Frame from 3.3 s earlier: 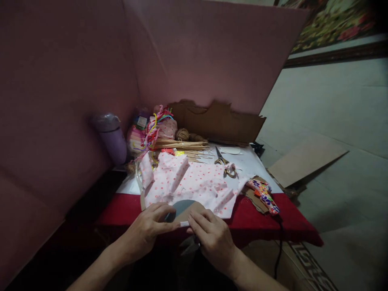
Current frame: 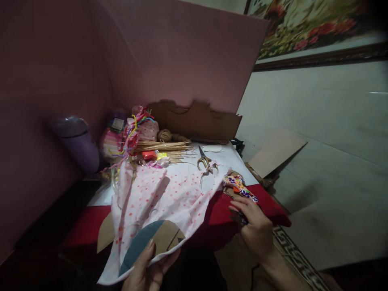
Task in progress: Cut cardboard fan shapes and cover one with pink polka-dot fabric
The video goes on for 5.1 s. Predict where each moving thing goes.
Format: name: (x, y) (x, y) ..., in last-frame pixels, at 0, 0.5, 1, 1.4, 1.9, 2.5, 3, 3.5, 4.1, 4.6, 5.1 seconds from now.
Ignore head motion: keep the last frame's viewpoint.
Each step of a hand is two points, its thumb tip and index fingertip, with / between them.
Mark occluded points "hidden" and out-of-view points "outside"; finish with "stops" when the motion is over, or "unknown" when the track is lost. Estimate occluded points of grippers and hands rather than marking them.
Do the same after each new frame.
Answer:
pink polka-dot fabric: (161, 202) (160, 201) (157, 203) (156, 204) (157, 209) (156, 208) (160, 205) stops
blue and brown cardboard fan shape: (153, 241) (150, 240) (145, 244) (146, 245) (148, 244) (147, 244) (149, 242) stops
small dark thread snips: (242, 217) (235, 196) (229, 195) (202, 190) (212, 249) (229, 251) (228, 197) (205, 264) (205, 274) (201, 268) (199, 265)
left hand: (157, 237)/(159, 223) (156, 237)/(156, 224) (150, 239)/(154, 226) (152, 240)/(151, 226) (151, 242)/(153, 229) (154, 242)/(153, 225) (152, 239)/(154, 224) (154, 241)/(164, 232) (157, 244)/(161, 230) (156, 244)/(161, 230) (153, 243)/(160, 232)
right hand: (234, 206)/(229, 201) (242, 196)/(234, 183) (236, 192)/(231, 188) (210, 188)/(200, 183) (212, 250)/(203, 245) (213, 233)/(220, 256) (216, 196)/(219, 201) (206, 265)/outside (207, 258)/(198, 290) (196, 244)/(188, 272) (195, 244)/(190, 269)

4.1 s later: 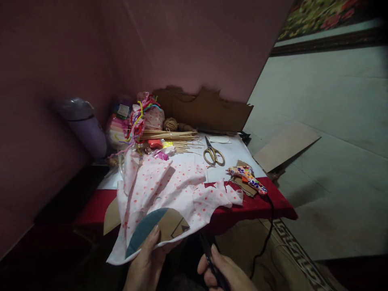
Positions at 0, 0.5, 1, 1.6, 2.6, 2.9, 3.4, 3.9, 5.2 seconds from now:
small dark thread snips: (210, 257) (206, 252) (204, 248) (202, 247) (205, 252) (204, 249) (204, 248) (204, 246) (206, 242)
right hand: (213, 243)/(202, 271) (202, 229)/(193, 254) (201, 229)/(195, 251) (200, 229)/(197, 254) (199, 229)/(194, 251) (199, 226)/(192, 248) (198, 227)/(196, 249) (198, 223)/(191, 245) (201, 221)/(194, 247)

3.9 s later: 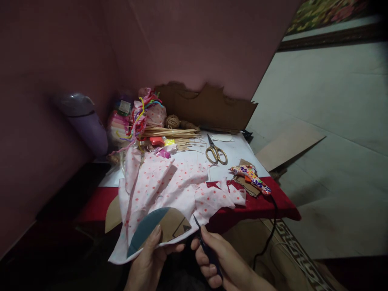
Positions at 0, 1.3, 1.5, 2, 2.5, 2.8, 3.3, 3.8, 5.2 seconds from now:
small dark thread snips: (206, 246) (208, 243) (207, 243) (203, 237) (205, 241) (208, 243) (206, 249) (205, 254) (199, 237)
left hand: (165, 225)/(171, 218) (161, 228)/(170, 221) (160, 227)/(170, 221) (159, 227)/(167, 218) (160, 227)/(169, 218) (159, 226)/(166, 218) (157, 225)/(165, 215) (157, 225)/(162, 210) (157, 229)/(166, 221)
right hand: (201, 222)/(193, 244) (204, 222)/(195, 247) (202, 222)/(195, 248) (197, 220)/(193, 239) (198, 221)/(194, 244) (202, 226)/(197, 251) (200, 229)/(195, 259) (202, 229)/(194, 264) (192, 221)/(195, 243)

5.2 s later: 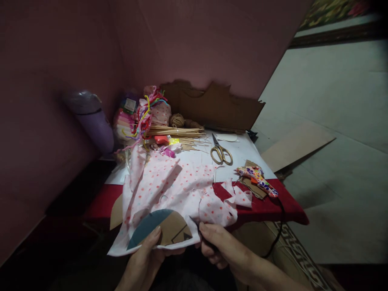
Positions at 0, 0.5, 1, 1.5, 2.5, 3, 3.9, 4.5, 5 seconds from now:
blue and brown cardboard fan shape: (159, 227) (160, 228) (159, 227) (159, 228) (159, 230) (158, 231) (160, 234) (159, 236) (159, 237)
small dark thread snips: (205, 238) (202, 236) (201, 234) (195, 223) (194, 222) (193, 221) stops
left hand: (163, 228)/(172, 220) (163, 226)/(172, 220) (162, 225)/(172, 222) (162, 227)/(172, 223) (163, 230)/(173, 225) (162, 231)/(173, 228) (162, 234)/(176, 233) (161, 236)/(177, 239) (161, 236)/(178, 242)
right hand: (198, 221)/(201, 244) (197, 219)/(203, 241) (196, 219)/(202, 242) (192, 216)/(203, 242) (193, 215)/(203, 244) (191, 215)/(200, 241) (189, 215)/(201, 239) (189, 216)/(201, 241) (191, 219)/(200, 240)

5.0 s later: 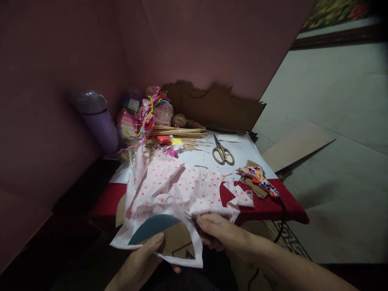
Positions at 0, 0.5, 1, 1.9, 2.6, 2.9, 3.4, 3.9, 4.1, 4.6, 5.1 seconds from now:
blue and brown cardboard fan shape: (164, 234) (163, 235) (163, 236) (163, 238) (160, 239) (159, 239) (160, 241) (157, 240) (158, 242) (150, 238) (158, 233)
small dark thread snips: (195, 219) (195, 220) (196, 219) (197, 221) (190, 223) (189, 222) (188, 223) (191, 223) (190, 223) (214, 202) (202, 166)
left hand: (166, 233)/(183, 239) (167, 234)/(184, 244) (167, 233)/(184, 243) (166, 235)/(177, 268) (163, 238)/(178, 243) (162, 238)/(178, 244) (162, 239)/(180, 249) (161, 239)/(177, 245) (161, 241)/(177, 249) (155, 238)/(169, 252) (161, 231)/(174, 236)
right hand: (195, 216)/(204, 237) (195, 218)/(206, 239) (199, 218)/(203, 238) (198, 221)/(205, 237) (191, 221)/(200, 238) (189, 221)/(199, 235) (188, 224)/(198, 236) (193, 221)/(196, 244) (190, 221)/(194, 242) (204, 216)/(206, 217) (203, 171)/(204, 167)

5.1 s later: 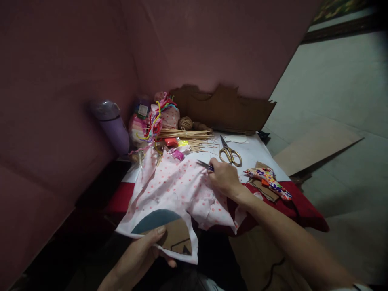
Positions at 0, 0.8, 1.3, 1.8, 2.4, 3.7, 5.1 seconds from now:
small dark thread snips: (207, 167) (206, 215) (199, 217) (193, 212) (191, 209) (191, 216) (200, 222)
left hand: (167, 227)/(180, 233) (170, 226)/(181, 234) (170, 226)/(181, 234) (170, 226)/(182, 234) (170, 225)/(182, 237) (167, 229)/(178, 244) (164, 230)/(178, 242)
right hand: (209, 171)/(210, 168) (209, 208)/(214, 226) (195, 205)/(202, 230) (190, 202)/(196, 225) (188, 202)/(196, 221) (188, 207)/(197, 227) (194, 211)/(197, 234)

